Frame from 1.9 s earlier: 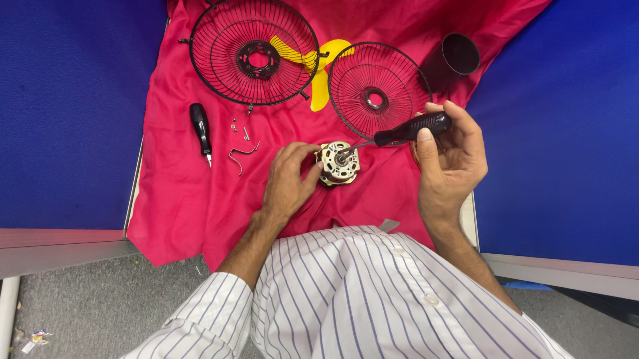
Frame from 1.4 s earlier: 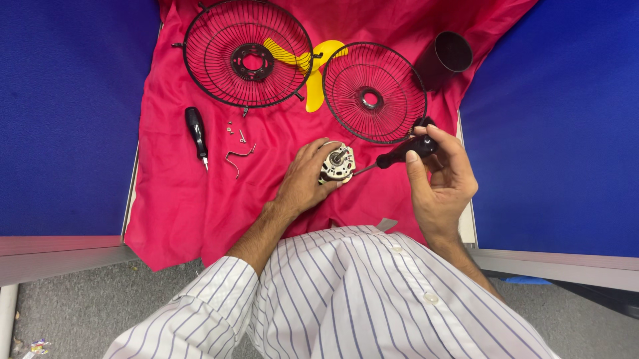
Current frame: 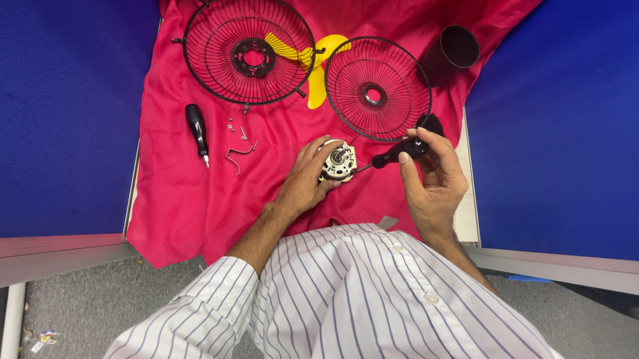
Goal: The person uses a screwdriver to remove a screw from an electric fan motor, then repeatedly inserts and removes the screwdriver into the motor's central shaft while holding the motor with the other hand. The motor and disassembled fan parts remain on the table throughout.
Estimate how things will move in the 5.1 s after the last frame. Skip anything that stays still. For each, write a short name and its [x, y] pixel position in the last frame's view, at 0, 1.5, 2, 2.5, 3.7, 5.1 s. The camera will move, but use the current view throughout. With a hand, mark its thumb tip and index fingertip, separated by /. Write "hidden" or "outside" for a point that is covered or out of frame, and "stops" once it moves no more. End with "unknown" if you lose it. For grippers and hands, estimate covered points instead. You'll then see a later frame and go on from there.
black-handled screwdriver: [391, 156] [389, 152] [387, 150] [365, 159] [352, 157] [345, 148]
left hand: [338, 186]/[339, 142] [337, 186]/[338, 142] [332, 183]/[329, 135] [312, 159]/[312, 172] [320, 179]/[321, 177] [315, 170]/[298, 168]
right hand: [402, 156]/[418, 130] [390, 151]/[414, 128] [389, 149]/[409, 127] [364, 169]/[385, 139] [350, 161]/[370, 134] [340, 157]/[355, 127]

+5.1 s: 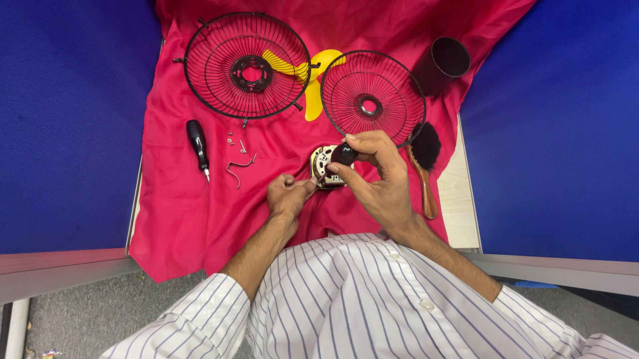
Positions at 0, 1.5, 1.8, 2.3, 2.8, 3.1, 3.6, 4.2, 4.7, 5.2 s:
black-handled screwdriver: [338, 161] [329, 145] [328, 147] [329, 149] [330, 148] [330, 147] [319, 156] [322, 152] [331, 149] [329, 151]
left hand: [312, 181]/[296, 181] [321, 186]/[312, 161] [340, 179]/[313, 161] [338, 178]/[322, 159] [337, 178]/[323, 157] [338, 178]/[323, 158] [336, 178]/[322, 160] [337, 179]/[310, 167] stops
right hand: [334, 169]/[347, 140] [319, 148]/[337, 124] [317, 149]/[337, 125] [322, 152]/[338, 128] [325, 153]/[339, 125] [326, 151]/[339, 123] [312, 163]/[321, 132] [316, 157]/[323, 126] [322, 141]/[339, 124] [333, 151]/[331, 123]

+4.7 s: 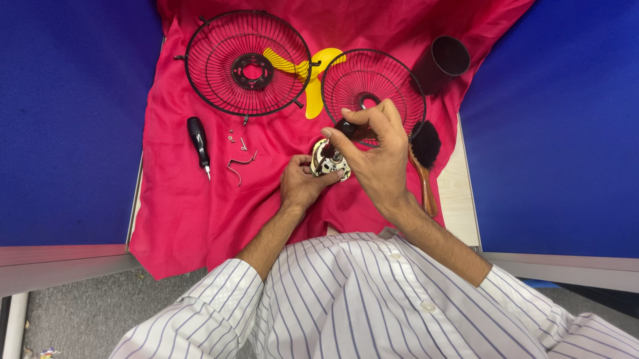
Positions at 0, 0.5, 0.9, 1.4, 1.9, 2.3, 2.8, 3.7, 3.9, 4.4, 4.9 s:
right hand: [328, 132]/[345, 116] [338, 142]/[338, 114] [335, 147]/[337, 121] [343, 141]/[341, 114] [332, 147]/[336, 119] [334, 146]/[337, 118] [345, 137]/[346, 108] [333, 140]/[336, 113] [336, 145]/[339, 118] [343, 136]/[343, 109] [336, 145]/[338, 117]

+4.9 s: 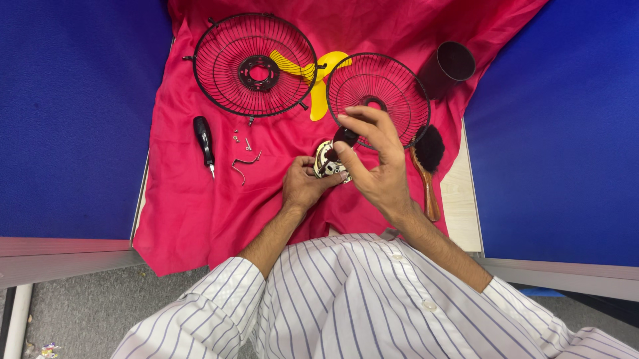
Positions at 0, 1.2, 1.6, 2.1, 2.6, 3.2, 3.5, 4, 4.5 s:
right hand: [340, 147]/[341, 119] [341, 138]/[343, 108] [348, 139]/[349, 108] [343, 143]/[341, 119] [338, 145]/[341, 122] [340, 145]/[344, 118] [344, 142]/[342, 116] [334, 147]/[336, 121] [345, 139]/[346, 114]

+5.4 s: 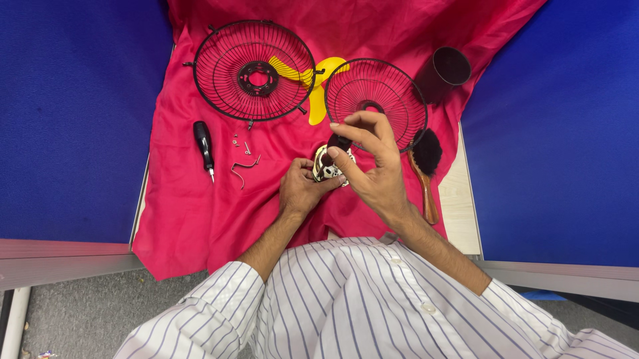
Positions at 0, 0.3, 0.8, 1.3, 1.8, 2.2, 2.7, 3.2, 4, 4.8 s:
right hand: [334, 153]/[335, 127] [339, 148]/[336, 123] [332, 149]/[333, 125] [343, 144]/[337, 120] [332, 149]/[333, 125] [336, 146]/[333, 124] [342, 144]/[336, 121] [334, 145]/[333, 123] [337, 143]/[336, 123] [341, 143]/[337, 116]

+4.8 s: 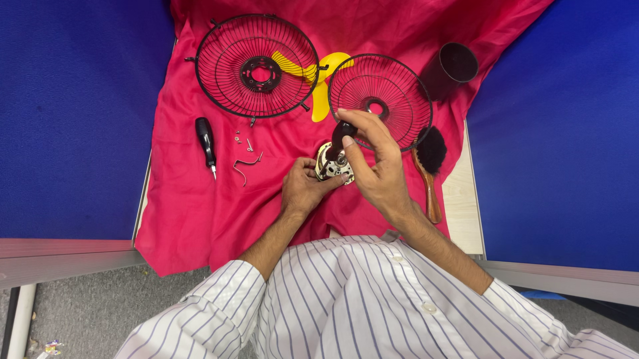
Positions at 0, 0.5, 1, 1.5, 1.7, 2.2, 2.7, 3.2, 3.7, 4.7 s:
right hand: [345, 142]/[342, 114] [333, 148]/[336, 125] [346, 141]/[343, 111] [333, 147]/[337, 122] [348, 139]/[341, 115] [335, 146]/[337, 120] [345, 142]/[340, 113] [332, 150]/[334, 121] [333, 144]/[335, 116] [334, 146]/[333, 124]

